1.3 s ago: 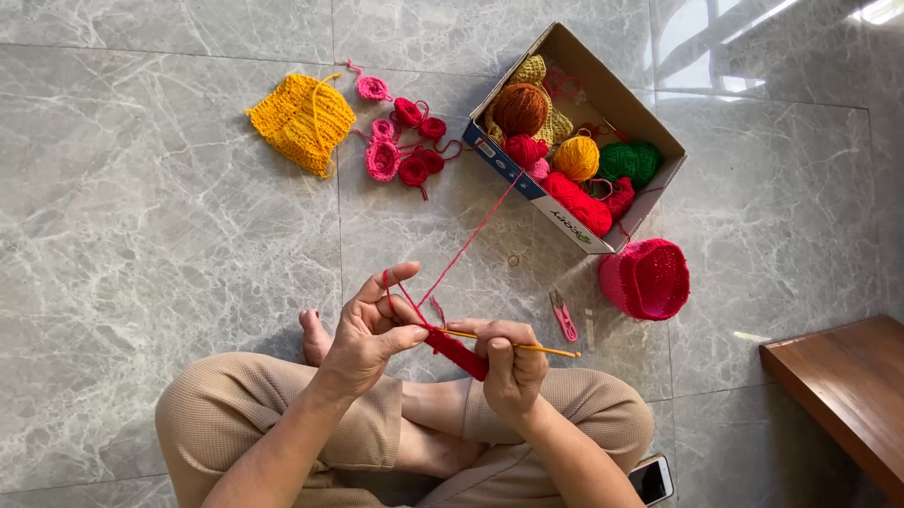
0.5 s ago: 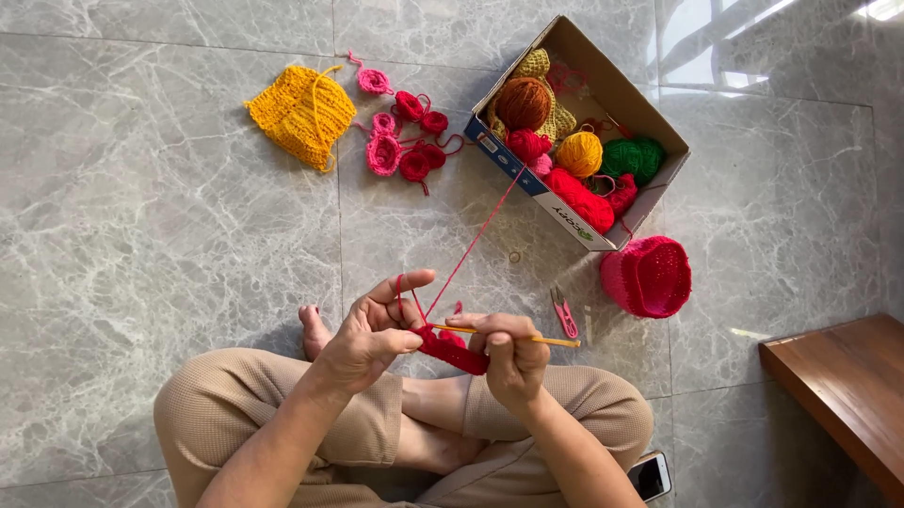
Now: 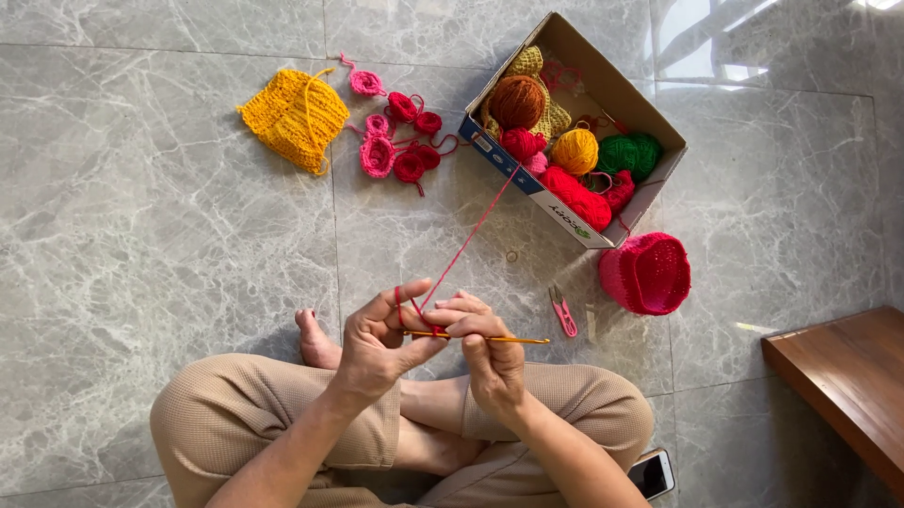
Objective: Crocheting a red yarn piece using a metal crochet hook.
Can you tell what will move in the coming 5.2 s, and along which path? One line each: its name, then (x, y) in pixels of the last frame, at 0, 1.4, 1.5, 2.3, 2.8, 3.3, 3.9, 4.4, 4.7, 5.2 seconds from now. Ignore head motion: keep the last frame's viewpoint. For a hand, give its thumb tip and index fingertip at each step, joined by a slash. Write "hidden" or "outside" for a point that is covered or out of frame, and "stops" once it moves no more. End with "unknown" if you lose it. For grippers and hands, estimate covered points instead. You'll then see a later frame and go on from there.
gold metal crochet hook: (476, 337) (501, 309) (497, 310) (441, 361) (490, 375) (474, 357) (457, 353) (517, 334) (462, 351) (516, 335)
red crocheted strip: (438, 330) (461, 348) (459, 352) (453, 308) (441, 344) (436, 333) (463, 318) (462, 355) (452, 328) (453, 361)
left hand: (439, 347)/(428, 284) (437, 351)/(426, 292) (433, 352)/(426, 293) (425, 330)/(420, 291) (422, 342)/(425, 287) (436, 349)/(432, 293) (438, 345)/(396, 263) (429, 340)/(415, 275) (446, 356)/(405, 278) (417, 350)/(423, 285)
right hand: (464, 338)/(451, 334) (515, 302)/(491, 311) (514, 299)/(492, 311) (425, 334)/(426, 329) (467, 363)/(466, 357) (454, 349)/(447, 341) (437, 340)/(434, 336) (526, 331)/(499, 333) (446, 348)/(436, 329) (525, 333)/(502, 330)

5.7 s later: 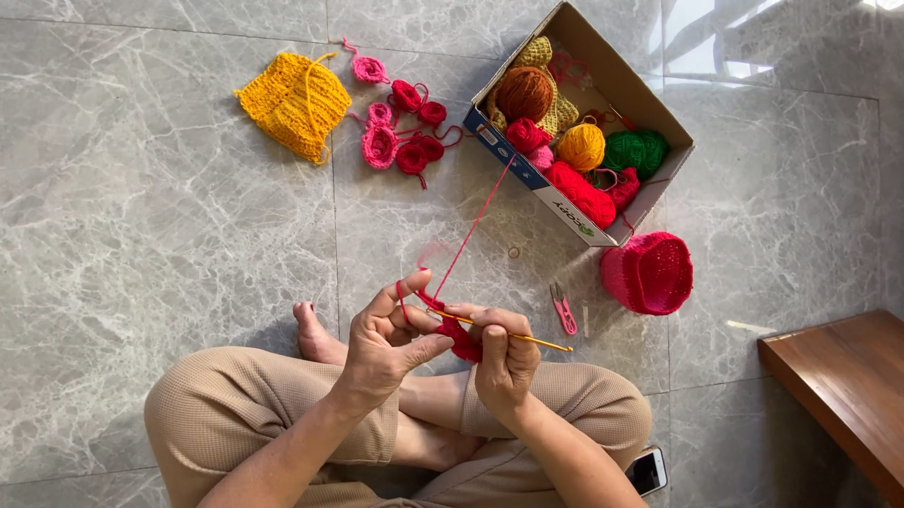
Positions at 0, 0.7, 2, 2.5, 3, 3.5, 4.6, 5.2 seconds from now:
gold metal crochet hook: (500, 330) (493, 314) (497, 339) (485, 347) (459, 368) (479, 363) (561, 333) (510, 308)
red crocheted strip: (459, 339) (454, 343) (454, 340) (449, 332) (458, 302) (445, 341) (516, 377) (487, 353)
left hand: (443, 348)/(426, 275) (436, 343)/(419, 280) (426, 333)/(423, 289) (417, 329)/(420, 291) (435, 330)/(425, 283) (432, 336)/(429, 282) (433, 332)/(405, 350) (378, 305)/(406, 299)
right hand: (490, 327)/(479, 322) (503, 308)/(476, 305) (481, 333)/(464, 334) (466, 343)/(455, 333) (434, 357)/(437, 339) (465, 369)/(446, 338) (585, 323)/(559, 332) (526, 301)/(504, 304)

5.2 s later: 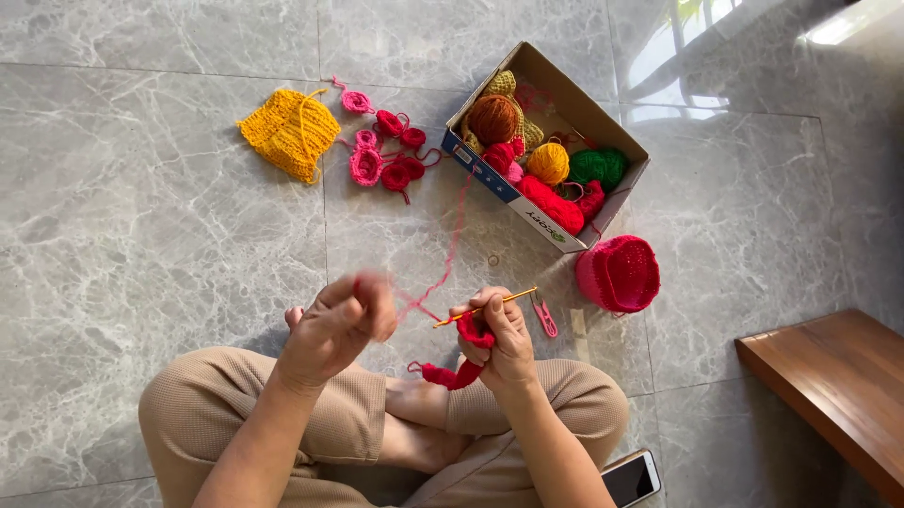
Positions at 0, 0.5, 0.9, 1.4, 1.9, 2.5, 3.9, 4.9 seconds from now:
gold metal crochet hook: (486, 308) (482, 319) (461, 338) (478, 368) (518, 488) outside (520, 297) (520, 293)
red crocheted strip: (468, 351) (459, 355) (439, 353) (436, 401) (453, 493) outside (475, 263) (464, 309)
left hand: (358, 304)/(384, 298) (375, 309)/(354, 340) (426, 345)/(364, 247) (418, 395)/(371, 289) (425, 492)/(402, 354) outside/(407, 405) (477, 289)/(461, 248) (480, 319)/(461, 240)
right hand: (500, 299)/(480, 304) (498, 312)/(475, 314) (455, 340)/(441, 330) (487, 373)/(465, 368) (513, 490)/(494, 476) outside (498, 287)/(492, 277) (533, 289)/(509, 291)

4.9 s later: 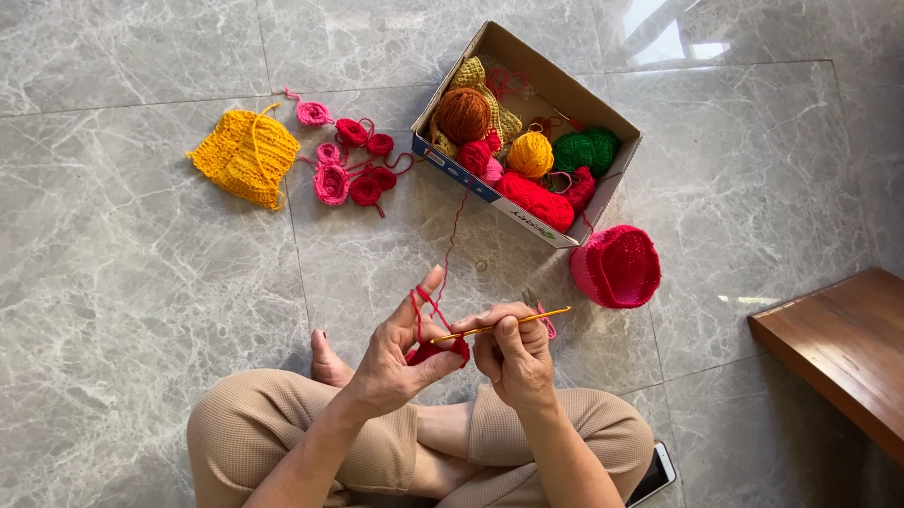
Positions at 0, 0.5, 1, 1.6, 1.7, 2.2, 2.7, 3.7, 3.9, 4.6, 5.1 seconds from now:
gold metal crochet hook: (501, 325) (509, 332) (492, 321) (507, 321) (508, 326) (476, 360) (499, 345) (515, 339) (498, 341) (509, 345) (513, 340)
red crocheted strip: (441, 350) (438, 334) (441, 339) (422, 352) (420, 351) (439, 358) (429, 345) (421, 344) (429, 347) (430, 344) (417, 354)
left hand: (457, 362)/(431, 274) (451, 347)/(419, 273) (450, 351)/(431, 286) (441, 367)/(430, 282) (440, 363)/(427, 282) (443, 356)/(435, 287) (444, 359)/(438, 292) (424, 348)/(429, 308) (442, 355)/(434, 289) (430, 352)/(436, 297) (421, 359)/(414, 330)
right hand: (515, 320)/(489, 322) (498, 326)/(480, 326) (507, 317)/(482, 310) (509, 318)/(486, 325) (504, 325)/(481, 330) (463, 372)/(448, 344) (486, 343)/(469, 340) (517, 340)/(495, 337) (490, 343)/(474, 339) (504, 346)/(475, 338) (519, 342)/(493, 344)

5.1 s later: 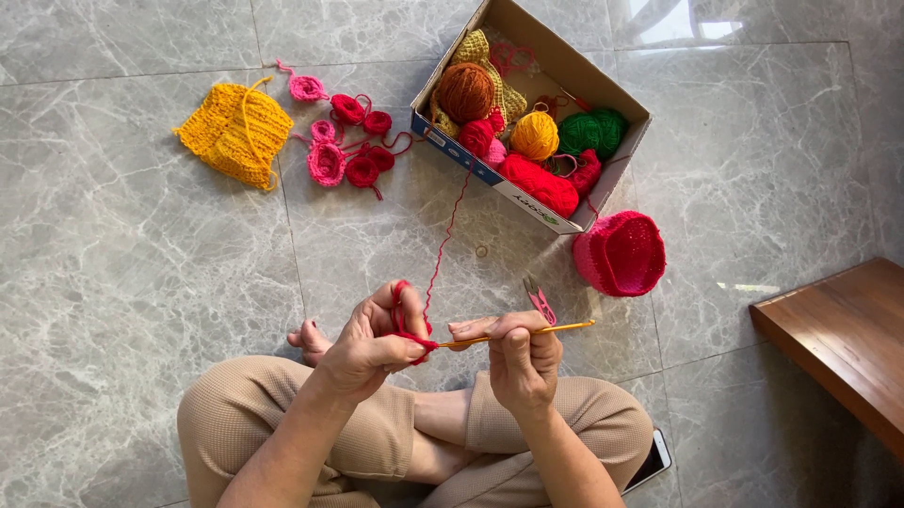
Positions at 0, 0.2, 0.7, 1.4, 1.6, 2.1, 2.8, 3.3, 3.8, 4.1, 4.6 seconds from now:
gold metal crochet hook: (517, 334) (524, 327) (502, 341) (497, 346) (473, 355) (516, 345) (520, 347) (520, 330) (506, 316) (522, 318) hidden
red crocheted strip: (417, 346) (426, 346) (442, 342) (430, 341) (433, 336) (434, 355) (426, 347) (422, 342) (432, 336) (436, 317) (423, 323)
left hand: (420, 352)/(414, 321) (442, 361)/(438, 277) (460, 355)/(421, 269) (452, 350)/(381, 259) (439, 352)/(405, 258) (441, 369)/(424, 264) (417, 354)/(410, 251) (436, 354)/(411, 254) (451, 348)/(439, 271) (444, 331)/(444, 303) (447, 327)/(439, 286)
right hand: (523, 337)/(496, 337) (538, 327)/(511, 330) (492, 343)/(468, 329) (478, 341)/(465, 331) (453, 359)/(447, 344) (519, 357)/(497, 341) (525, 356)/(501, 343) (529, 334)/(506, 327) (517, 321)/(494, 313) (519, 319)/(500, 311) (459, 321)/(456, 297)

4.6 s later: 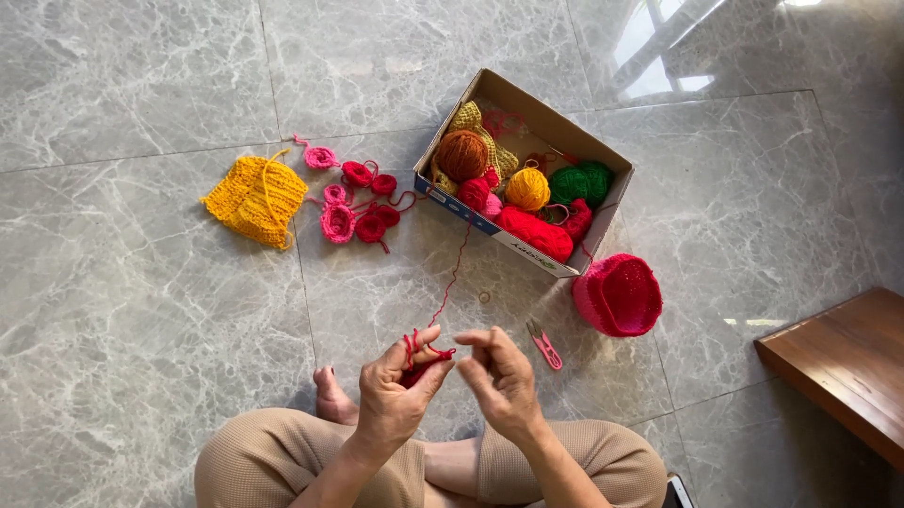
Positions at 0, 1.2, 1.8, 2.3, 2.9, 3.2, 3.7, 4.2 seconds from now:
gold metal crochet hook: hidden (486, 350) (465, 352) (474, 350) (517, 371) (507, 378) (482, 358) (471, 361)
red crocheted strip: (425, 367) (430, 372) (429, 372) (427, 370) (426, 368) (425, 367) (441, 354) (438, 382)
left hand: (448, 369)/(438, 331) (450, 374)/(453, 352) (448, 375)/(448, 347) (445, 377)/(435, 322) (433, 359)/(428, 319) (434, 361)/(430, 323) (449, 368)/(395, 296) (457, 372)/(405, 317)
right hand: (459, 363)/(454, 340) (459, 364)/(456, 357) (458, 365)/(460, 352) (474, 353)/(471, 343) (512, 370)/(490, 366) (491, 371)/(479, 367) (473, 359)/(460, 344) (455, 359)/(443, 348)

